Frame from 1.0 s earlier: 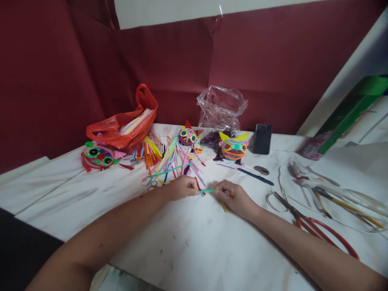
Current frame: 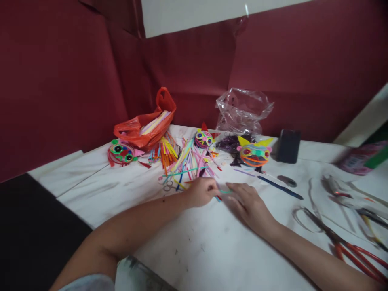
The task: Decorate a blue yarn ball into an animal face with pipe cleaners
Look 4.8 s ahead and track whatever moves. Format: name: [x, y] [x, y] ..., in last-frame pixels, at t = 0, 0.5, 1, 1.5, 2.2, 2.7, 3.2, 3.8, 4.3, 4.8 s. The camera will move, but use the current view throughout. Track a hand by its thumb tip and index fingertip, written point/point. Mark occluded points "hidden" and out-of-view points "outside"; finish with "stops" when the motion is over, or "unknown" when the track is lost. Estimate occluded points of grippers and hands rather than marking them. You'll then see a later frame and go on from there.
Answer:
short teal pipe cleaner: [224, 192] [190, 193] stops
long red pipe cleaner: hidden hidden hidden hidden [157, 153] [156, 158] [158, 159] [191, 167] [209, 173] [217, 170]
left hand: [217, 190]/[213, 194] [197, 174]/[199, 178] [166, 154]/[163, 158] [161, 158]/[158, 158] [164, 161]/[162, 161] [158, 168]/[156, 172] [163, 172]/[157, 175] [213, 187]/[204, 190] [235, 188]/[226, 192] [184, 153]/[182, 156]
right hand: [233, 194]/[228, 189] [230, 196]/[227, 188] [230, 198]/[225, 195] [230, 198]/[225, 196] [230, 198]/[225, 195] [230, 198]/[225, 195] [230, 198]/[225, 196] [233, 196]/[230, 192] [234, 201]/[234, 208] [252, 186]/[252, 193]

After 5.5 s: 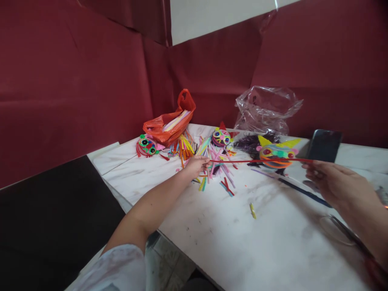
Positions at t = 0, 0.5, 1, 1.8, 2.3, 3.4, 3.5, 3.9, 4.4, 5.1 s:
long red pipe cleaner: [255, 161] [260, 162] [251, 161] [245, 158] [248, 166] [203, 133] [196, 136] [189, 133] [193, 128] hidden
left hand: [211, 159]/[209, 161] [216, 161]/[212, 166] [212, 157]/[207, 161] [211, 155]/[206, 158] [217, 160]/[216, 156] [205, 145]/[215, 144] [195, 143]/[202, 144] [185, 145]/[190, 145] [193, 141]/[196, 139] [191, 151]/[192, 152]
right hand: [309, 164]/[309, 164] [317, 162]/[318, 163] [310, 162]/[309, 167] [299, 160]/[303, 169] [286, 162]/[292, 171] [261, 189]/[255, 191] [251, 191]/[245, 194] [243, 200]/[241, 208] [242, 201]/[242, 210] [242, 201]/[240, 208]

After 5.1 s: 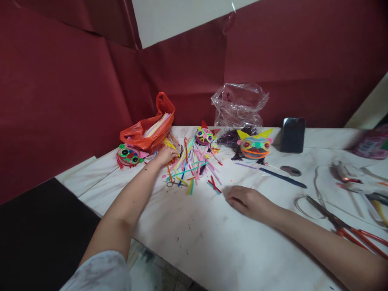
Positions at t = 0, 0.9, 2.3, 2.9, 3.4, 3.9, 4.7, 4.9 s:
short orange pipe cleaner: hidden [236, 171] [236, 174] [238, 176] [247, 169] [253, 174] [245, 169] [241, 170]
left hand: [177, 155]/[178, 156] [227, 171]/[228, 173] [233, 175]/[234, 178] [233, 178]/[234, 180] [242, 176]/[240, 180] [248, 179]/[247, 183] [235, 172]/[233, 177] [231, 169]/[230, 175]
right hand: [230, 199]/[228, 206] [254, 164]/[252, 170] [248, 177]/[243, 182] [245, 175]/[240, 180] [258, 160]/[257, 166] [261, 164]/[259, 162] [257, 172]/[255, 175] [255, 177]/[250, 178]

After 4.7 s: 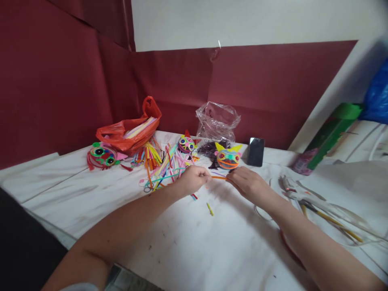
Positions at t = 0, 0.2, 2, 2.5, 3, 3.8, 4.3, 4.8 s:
blue pipe cleaner: hidden hidden hidden hidden [167, 165] [172, 181] [176, 177] [194, 189]
long teal pipe cleaner: [165, 178] [165, 178] [165, 178] [172, 172] hidden hidden [147, 169] [147, 169]
left hand: [211, 180]/[208, 185] [207, 177]/[207, 182] [155, 153]/[155, 153] [162, 170]/[160, 170] [166, 169]/[162, 170] [166, 163]/[168, 164] [166, 169]/[168, 169] [193, 183]/[197, 179]
right hand: [228, 181]/[227, 183] [226, 185]/[223, 186] [251, 163]/[253, 177] [236, 167]/[242, 181] [194, 181]/[197, 187] [172, 186]/[176, 191] [174, 182]/[179, 188] [192, 196]/[198, 201]

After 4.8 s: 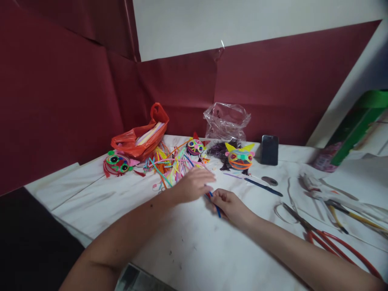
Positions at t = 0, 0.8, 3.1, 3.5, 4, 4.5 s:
blue pipe cleaner: [209, 192] [218, 181] [189, 163] [178, 159] [177, 157] hidden
long teal pipe cleaner: [161, 173] [161, 173] [161, 173] [184, 187] hidden hidden
left hand: [208, 186]/[212, 181] [202, 183]/[202, 187] [174, 167]/[175, 168] [168, 163]/[170, 159] [157, 162]/[154, 162] [155, 164]/[157, 166]
right hand: [208, 199]/[214, 204] [231, 175]/[236, 186] [195, 184]/[196, 185] [179, 171]/[178, 172] [176, 172]/[174, 167] [173, 168]/[171, 165]

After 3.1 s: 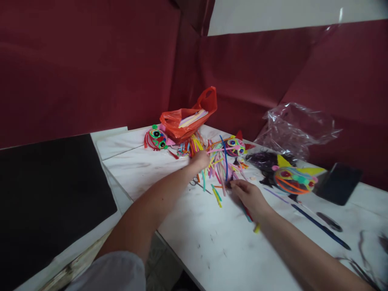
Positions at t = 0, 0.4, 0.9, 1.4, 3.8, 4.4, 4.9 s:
blue pipe cleaner: [226, 159] [214, 152] [213, 149] hidden [219, 158] stops
long teal pipe cleaner: [203, 177] [216, 182] hidden hidden hidden hidden hidden
left hand: [207, 158]/[207, 159] [202, 152]/[205, 149] [190, 148]/[187, 146] [188, 149]/[189, 151] unknown
right hand: [230, 184]/[228, 186] [214, 165]/[211, 165] [209, 164]/[207, 158] [204, 159]/[202, 155] [206, 162]/[203, 157] stops

